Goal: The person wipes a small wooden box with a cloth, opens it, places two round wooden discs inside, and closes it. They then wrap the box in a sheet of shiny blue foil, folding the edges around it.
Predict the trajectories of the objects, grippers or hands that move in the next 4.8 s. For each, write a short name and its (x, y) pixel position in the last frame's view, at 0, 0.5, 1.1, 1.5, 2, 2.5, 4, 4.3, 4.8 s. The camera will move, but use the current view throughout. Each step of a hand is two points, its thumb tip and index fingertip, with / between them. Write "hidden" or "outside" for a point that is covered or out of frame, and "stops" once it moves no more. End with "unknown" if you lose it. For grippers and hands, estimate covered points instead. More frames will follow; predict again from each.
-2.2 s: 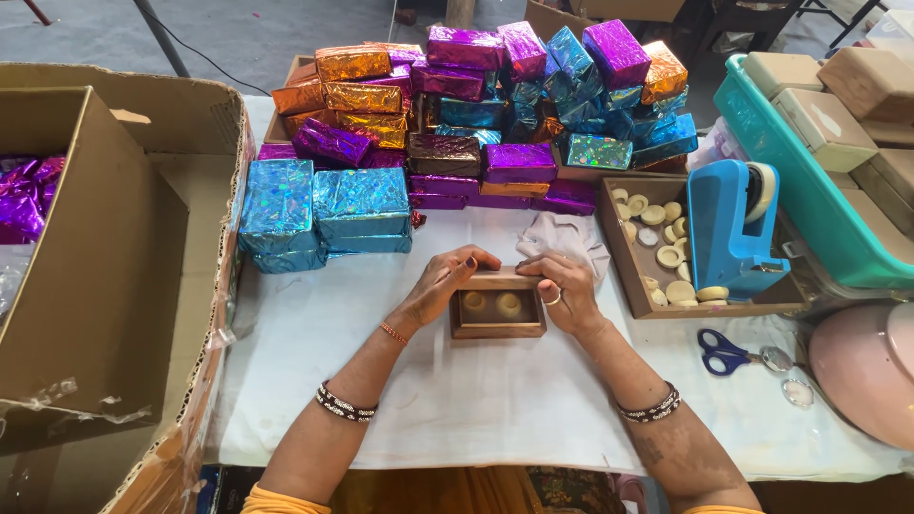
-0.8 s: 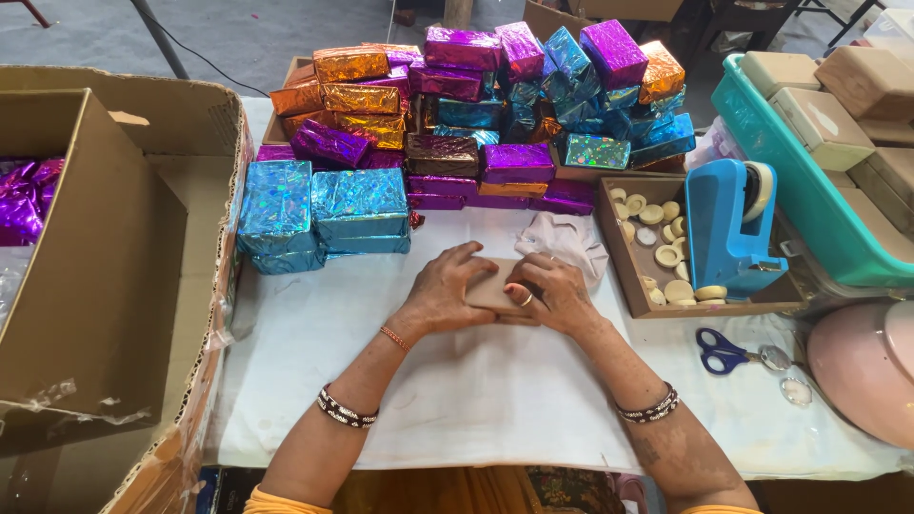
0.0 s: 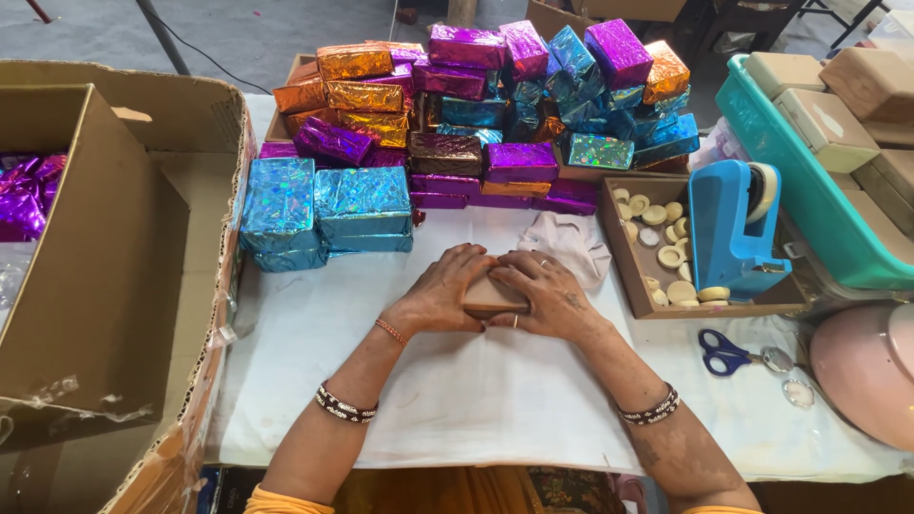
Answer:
small wooden box: (494, 291) (496, 273) (498, 276) (500, 279) (515, 290) (512, 288) (513, 283) (513, 283) (503, 290)
left hand: (482, 332)/(491, 258) (492, 304)/(483, 249) (496, 302)/(490, 251) (490, 303)/(491, 259) (499, 334)/(513, 280) (496, 326)/(504, 268) (507, 305)/(497, 294) (500, 308)/(503, 292) (498, 277)/(493, 247)
right hand: (493, 325)/(494, 271) (499, 306)/(503, 261) (504, 302)/(506, 254) (505, 300)/(509, 256) (551, 250)/(554, 233) (577, 259)/(570, 236) (466, 353)/(470, 330) (471, 348)/(469, 329) (491, 326)/(491, 263)

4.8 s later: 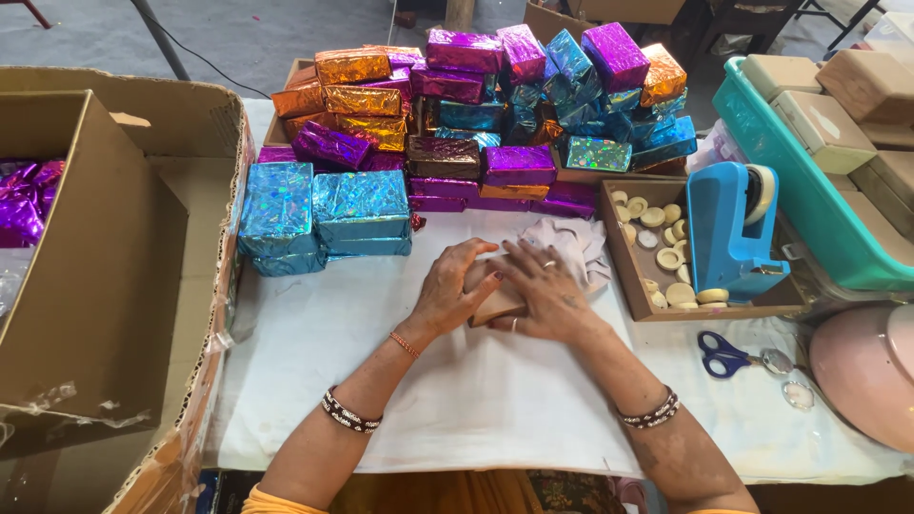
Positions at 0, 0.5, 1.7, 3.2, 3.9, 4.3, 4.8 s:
small wooden box: (503, 291) (498, 278) (492, 283) (511, 248) stops
left hand: (498, 279)/(492, 248) (494, 270)/(487, 238) (488, 289)/(478, 246) (403, 459)/(400, 426) outside (90, 431)/(66, 433) (50, 425)/(52, 424)
right hand: (491, 327)/(490, 264) (495, 317)/(504, 251) (505, 300)/(502, 253) (562, 218)/(538, 221) (561, 210)/(539, 217) stops

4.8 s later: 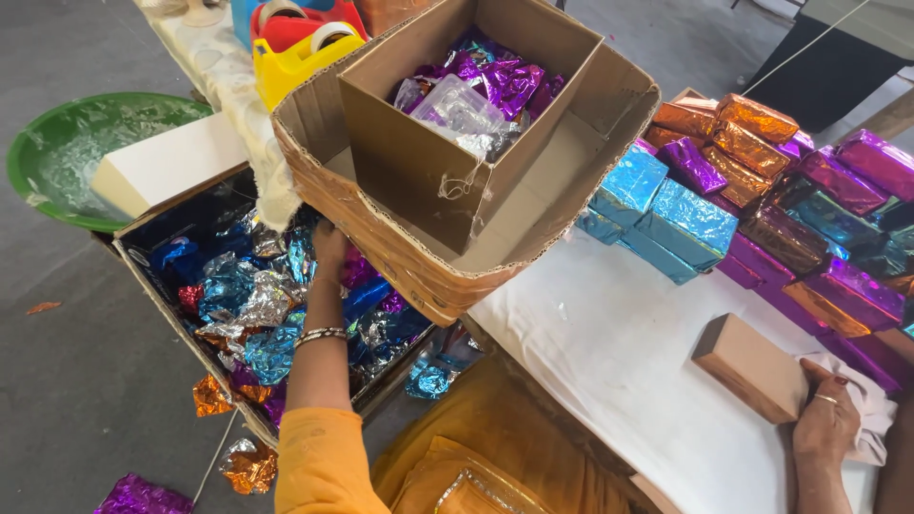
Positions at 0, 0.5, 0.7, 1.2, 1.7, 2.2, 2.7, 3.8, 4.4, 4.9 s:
blue and silver foil sheet: hidden (299, 245) (302, 237) (293, 191) (281, 223) (238, 225) (369, 240) (637, 366) (677, 352) (783, 373)
left hand: (343, 216)/(339, 216) (294, 224)/(289, 209) (289, 220)/(290, 200) (270, 205)/(263, 158) (275, 220)/(263, 209) (250, 223)/(170, 217) (536, 320)/(512, 264) (725, 406)/(766, 370) (742, 411)/(779, 399) (734, 351)/(741, 327)
right hand: (840, 371)/(803, 364) (830, 367)/(800, 358) (825, 365)/(794, 356) (827, 364)/(799, 354) (819, 362)/(793, 351) (814, 360)/(789, 352) (804, 366)/(796, 357) (749, 384)/(803, 353) (777, 387)/(781, 376) (777, 384)/(761, 386)

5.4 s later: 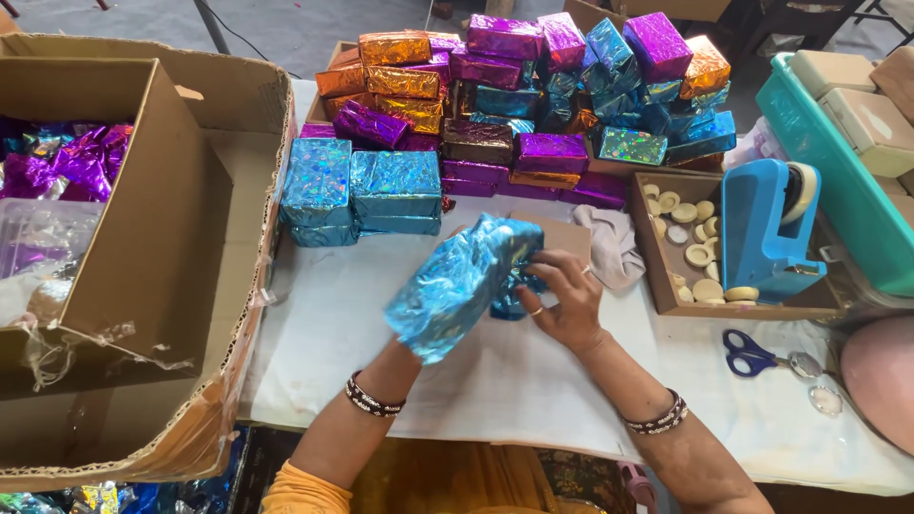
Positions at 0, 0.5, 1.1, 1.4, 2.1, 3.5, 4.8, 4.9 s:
blue and silver foil sheet: (466, 284) (595, 263) (537, 174) (545, 200) (518, 201) (517, 217) (485, 276) (485, 276)
left hand: (501, 253)/(499, 245) (523, 273)/(509, 234) (486, 237)/(486, 244) (484, 237)/(473, 228) (538, 301)/(538, 273) (517, 276)/(509, 270) (513, 266)/(514, 247) (511, 264)/(510, 251)
right hand: (520, 280)/(533, 265) (540, 281)/(537, 256) (596, 236)/(586, 239) (596, 237)/(583, 239) (584, 241)/(570, 243) (598, 230)/(592, 232) (534, 281)/(535, 265) (535, 280)/(537, 267)

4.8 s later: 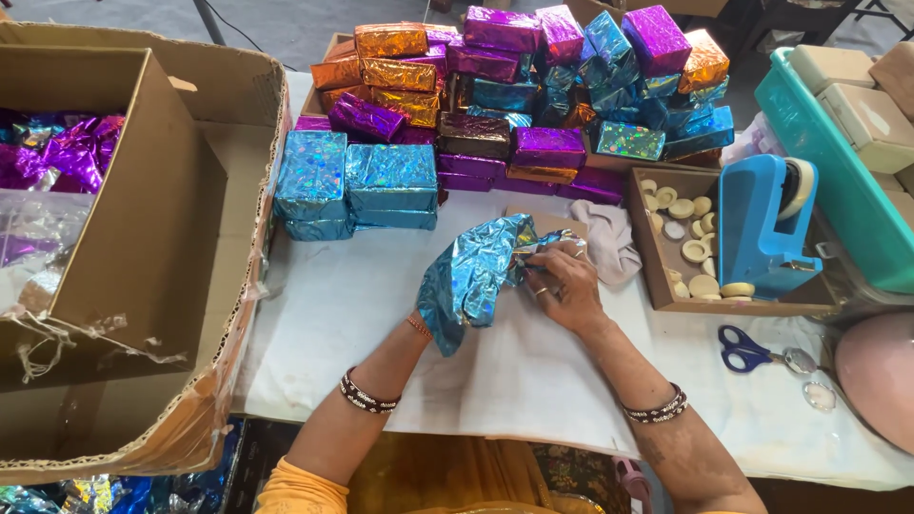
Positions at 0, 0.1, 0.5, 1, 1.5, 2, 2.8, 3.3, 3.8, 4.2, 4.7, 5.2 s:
blue and silver foil sheet: (483, 271) (482, 272) (476, 231) (486, 230) (469, 234) (475, 276) (510, 275) (508, 282) (520, 301) (514, 279) (526, 333) (520, 324)
left hand: (511, 262)/(511, 242) (509, 260)/(507, 246) (498, 258)/(493, 261) (512, 271)/(511, 244) (498, 257)/(493, 247) (523, 338)/(532, 328) (468, 228)/(432, 185) (464, 230)/(443, 198) (470, 233)/(463, 220) (471, 235)/(454, 199) (511, 277)/(518, 240) (490, 249)/(481, 209)
right hand: (532, 276)/(533, 261) (533, 276)/(534, 262) (530, 272)/(534, 264) (545, 259)/(546, 250) (552, 255)/(546, 254) (526, 267)/(540, 228) (567, 254)/(570, 251) (569, 267)/(574, 262) (568, 268)/(572, 266) (568, 250)/(575, 227) (516, 279)/(528, 247) (528, 264)/(532, 248)

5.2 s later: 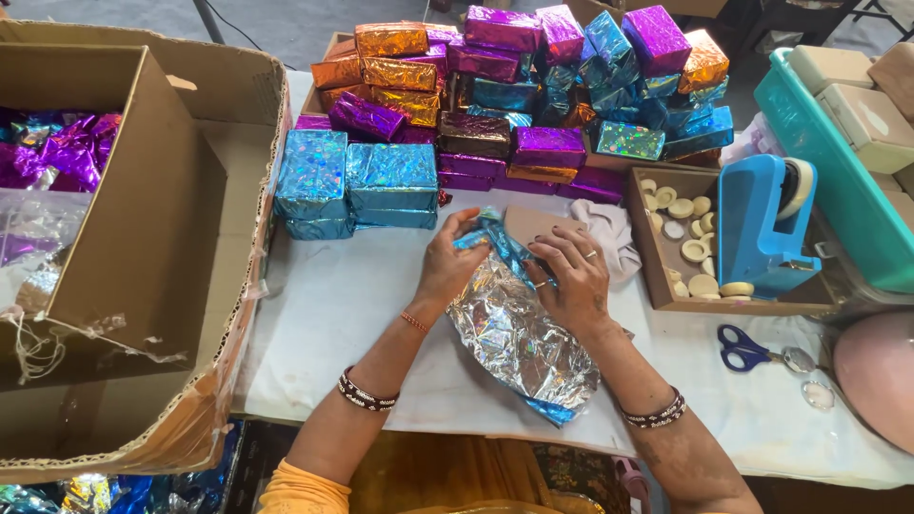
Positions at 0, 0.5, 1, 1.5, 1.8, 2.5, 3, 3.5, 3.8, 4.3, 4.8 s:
blue and silver foil sheet: (520, 323) (522, 325) (522, 320) (524, 320) (521, 310) (525, 318) (529, 336) (526, 339) (521, 332) (527, 344) (530, 341)
left hand: (491, 247)/(482, 207) (499, 256)/(508, 230) (490, 242)/(476, 214) (484, 243)/(484, 231) (464, 233)/(466, 221) (477, 231)/(474, 221) (508, 265)/(507, 243) (504, 261)/(498, 251) (505, 263)/(496, 252) (510, 264)/(505, 254) (511, 269)/(507, 266)
right hand: (529, 262)/(533, 246) (517, 276)/(525, 246) (544, 256)/(545, 246) (558, 247)/(561, 241) (579, 244)/(580, 237) (599, 233)/(602, 225) (523, 269)/(526, 254) (532, 271)/(530, 264) (534, 270)/(532, 264) (528, 266)/(532, 257) (536, 264)/(535, 255)

